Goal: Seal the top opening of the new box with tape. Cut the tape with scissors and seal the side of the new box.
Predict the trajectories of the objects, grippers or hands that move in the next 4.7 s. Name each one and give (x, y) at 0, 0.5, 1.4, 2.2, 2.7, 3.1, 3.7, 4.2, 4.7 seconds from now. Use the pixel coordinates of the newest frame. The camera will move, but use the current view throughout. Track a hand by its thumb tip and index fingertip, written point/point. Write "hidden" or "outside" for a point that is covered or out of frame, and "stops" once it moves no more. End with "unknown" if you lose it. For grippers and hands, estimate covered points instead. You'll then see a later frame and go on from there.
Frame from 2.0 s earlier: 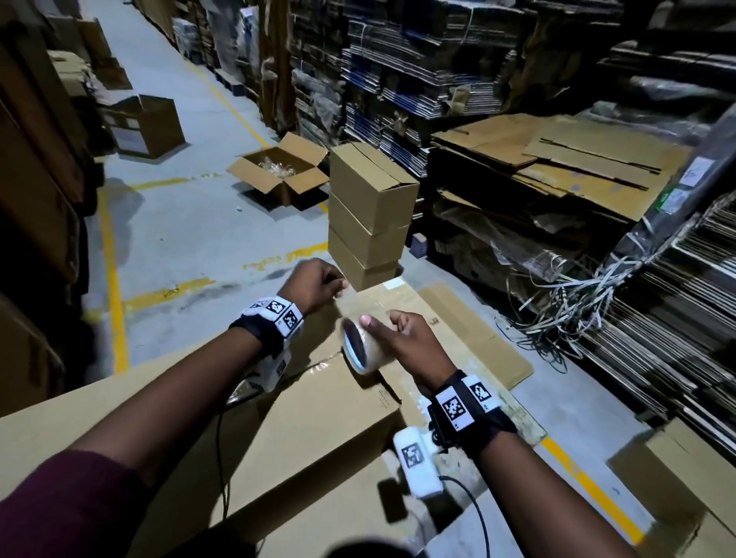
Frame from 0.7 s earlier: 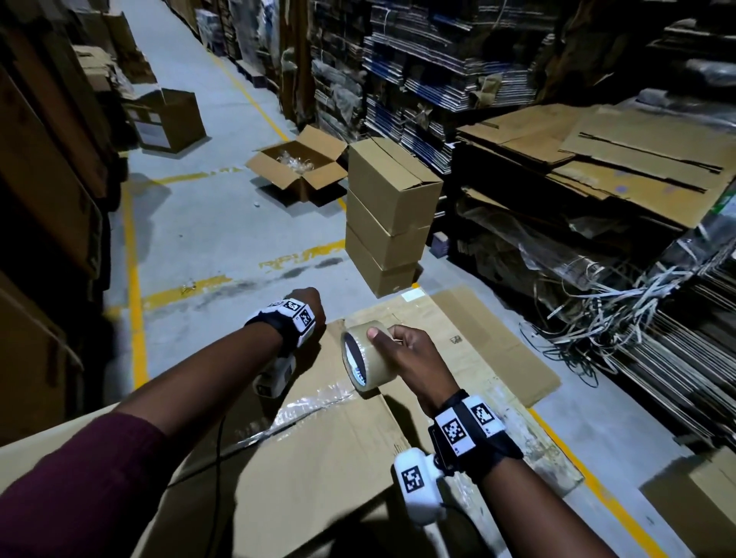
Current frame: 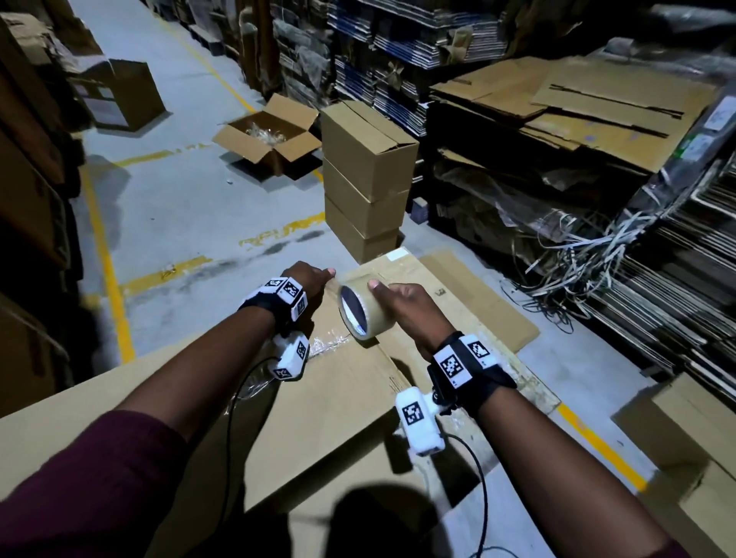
roll of clear packing tape: (363, 308) (425, 388) (418, 441) stops
long brown cardboard box: (276, 414) (276, 414) (270, 418) (267, 415) (263, 412) (270, 410) (271, 416) (262, 410) (213, 447)
blue-handled scissors: hidden (440, 357) (440, 357) (440, 357) (440, 357) (440, 352) (440, 345) (440, 341) (447, 340)
left hand: (334, 269)/(322, 290) (332, 269)/(318, 290) (344, 296)/(323, 292) (348, 308)/(323, 275) (349, 311)/(325, 279) (322, 283)/(327, 278) (329, 279)/(335, 287) (321, 278)/(296, 280) (365, 357)/(338, 335)
right hand: (366, 277)/(373, 311) (423, 349)/(438, 383) (402, 403)/(435, 426) (406, 404)/(434, 430) (396, 378)/(381, 370) (358, 322)/(372, 334) (333, 297)/(359, 334) (419, 350)/(436, 363) (439, 354)/(443, 353)

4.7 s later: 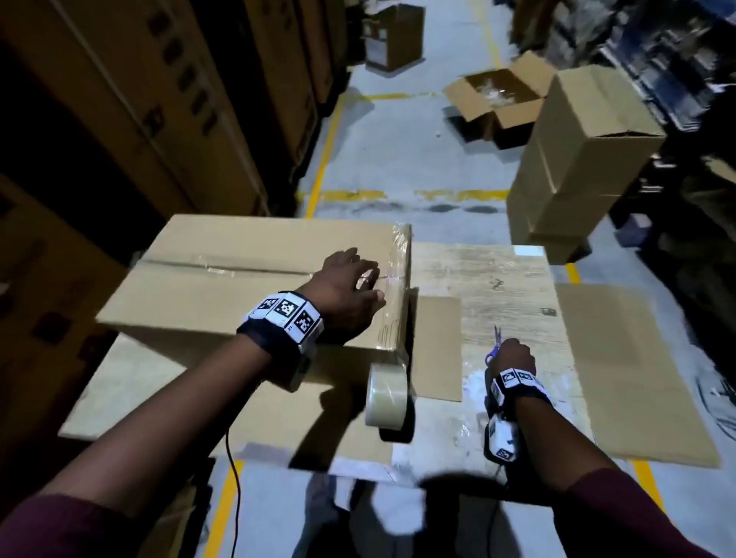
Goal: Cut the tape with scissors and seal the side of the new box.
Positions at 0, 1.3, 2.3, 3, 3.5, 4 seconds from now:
roll of clear packing tape: (386, 395) (380, 425) (374, 434) (385, 455) (473, 430) (492, 429)
blue-handled scissors: (496, 346) (414, 330) (430, 385) (451, 409) hidden hidden
left hand: (380, 295)/(376, 268) (402, 394)/(400, 395) (395, 395)/(395, 406) (410, 421)/(410, 426) (490, 411)/(493, 413) (521, 422)/(496, 403)
right hand: (494, 363)/(500, 366) (413, 350)/(417, 333) (437, 400)/(422, 395) (457, 416)/(460, 415) (520, 392)/(522, 399) (505, 394)/(504, 393)

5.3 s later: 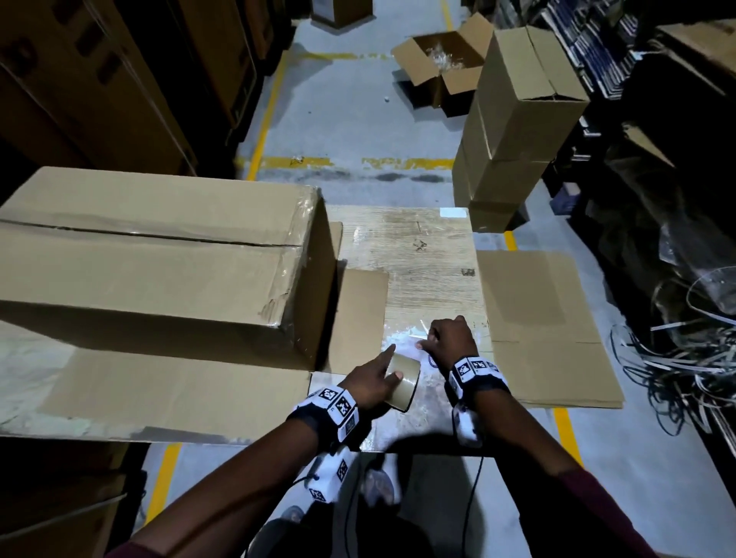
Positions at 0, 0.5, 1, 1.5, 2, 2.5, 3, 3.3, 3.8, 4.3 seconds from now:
roll of clear packing tape: (401, 382) hidden hidden hidden hidden hidden (343, 361) stops
long brown cardboard box: (161, 267) (161, 267) (153, 266) (153, 271) (161, 264) (162, 242) (170, 256) (164, 285) (146, 289) (133, 282)
left hand: (402, 372)/(395, 343) (259, 271)/(262, 275) (268, 310)/(264, 287) (282, 343)/(268, 272) (279, 332)/(273, 270) (10, 299)/(59, 292) (89, 277)/(52, 207) (33, 287)/(38, 207) (87, 255)/(100, 224) (224, 251)/(200, 210)
right hand: (422, 346)/(434, 346) (294, 285)/(297, 282) (283, 338)/(288, 329) (317, 315)/(303, 319) (266, 214)/(292, 189) (170, 289)/(198, 308) (137, 344)/(128, 292) (12, 387)/(45, 299) (174, 242)/(200, 210) (258, 195)/(280, 171)

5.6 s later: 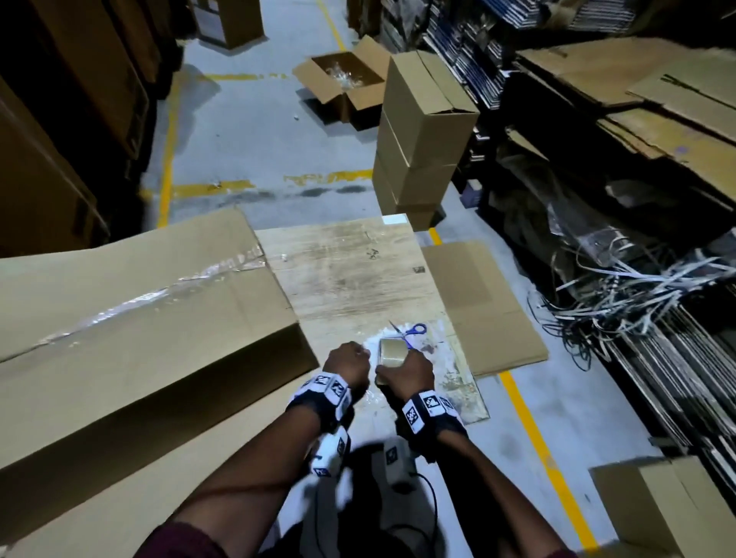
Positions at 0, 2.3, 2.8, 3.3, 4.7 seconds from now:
roll of clear packing tape: (392, 354) (267, 249) (260, 247) (301, 326) (291, 378)
long brown cardboard box: (132, 351) (132, 351) (132, 351) (132, 351) (131, 326)
left hand: (367, 359)/(363, 357) (218, 201)/(217, 205) (249, 201)/(243, 208) (251, 202)/(234, 216) (243, 223)/(237, 197)
right hand: (372, 369)/(396, 363) (261, 220)/(269, 241) (243, 210)/(268, 247) (285, 286)/(297, 316) (268, 268)/(262, 278)

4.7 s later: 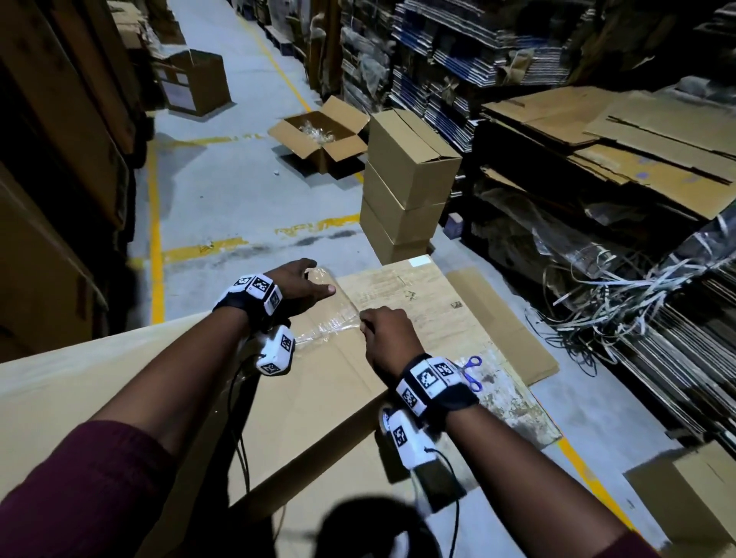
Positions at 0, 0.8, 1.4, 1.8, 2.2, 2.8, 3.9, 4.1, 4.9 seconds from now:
roll of clear packing tape: (391, 421) (391, 421) (391, 421) (391, 421) (396, 422) (406, 437) (420, 460) (439, 447) (478, 422)
long brown cardboard box: (241, 403) (254, 392) (164, 424) stops
blue-handled scissors: (468, 370) (472, 370) (473, 369) (485, 381) (461, 354) (460, 374) (476, 404) (475, 385) hidden
left hand: (332, 287)/(312, 263) (322, 277)/(340, 286) (409, 333)/(402, 295) (429, 370)/(415, 346) (418, 408)/(386, 424) (414, 415)/(411, 406) (429, 424)/(433, 424) (443, 418)/(447, 415) (489, 400)/(483, 393)
right hand: (369, 326)/(367, 336) (345, 296)/(357, 312) (472, 379)/(476, 369) (478, 386)/(480, 386) (421, 361)/(416, 351) (427, 379)/(419, 370) (468, 404)/(448, 405) (472, 386)/(470, 374) (484, 383)/(483, 385)

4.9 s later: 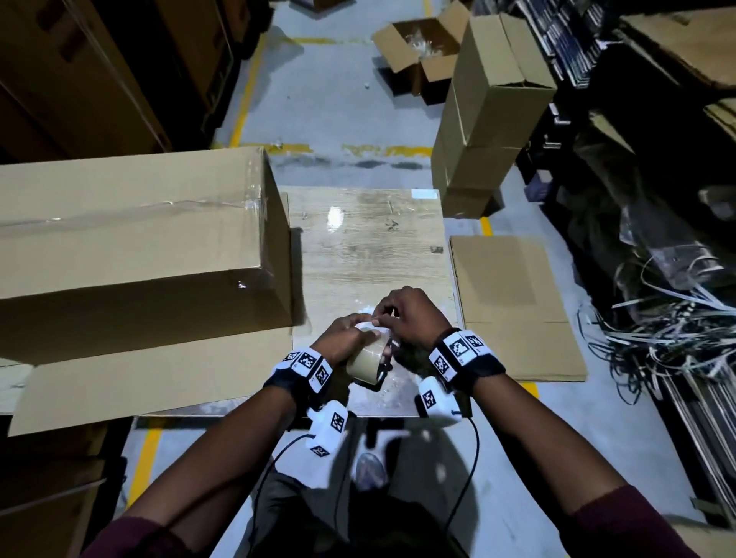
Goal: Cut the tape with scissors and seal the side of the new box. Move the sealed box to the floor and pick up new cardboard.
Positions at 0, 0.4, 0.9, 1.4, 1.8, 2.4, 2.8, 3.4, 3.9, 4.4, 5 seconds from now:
long brown cardboard box: (132, 253) (132, 253) (132, 253) (132, 253) (132, 253) (113, 260) (128, 267) (148, 253) (164, 194) (165, 173) (166, 214)
left hand: (378, 336)/(378, 329) (368, 338)/(359, 332) (369, 329)/(371, 332) (302, 257)/(305, 265) (230, 232)/(237, 241) (263, 275)/(246, 240) (233, 274)/(215, 235) (204, 168)/(158, 109) (164, 307)/(173, 218) (81, 187)/(98, 175) (149, 23)/(150, 5)
right hand: (378, 318)/(377, 320) (380, 323)/(374, 329) (365, 323)/(381, 314) (303, 252)/(301, 247) (267, 270)/(266, 267) (285, 269)/(275, 269) (204, 187)/(222, 144) (239, 117)/(253, 126) (223, 179)/(258, 156) (240, 156)/(235, 164) (157, 227)/(238, 171)

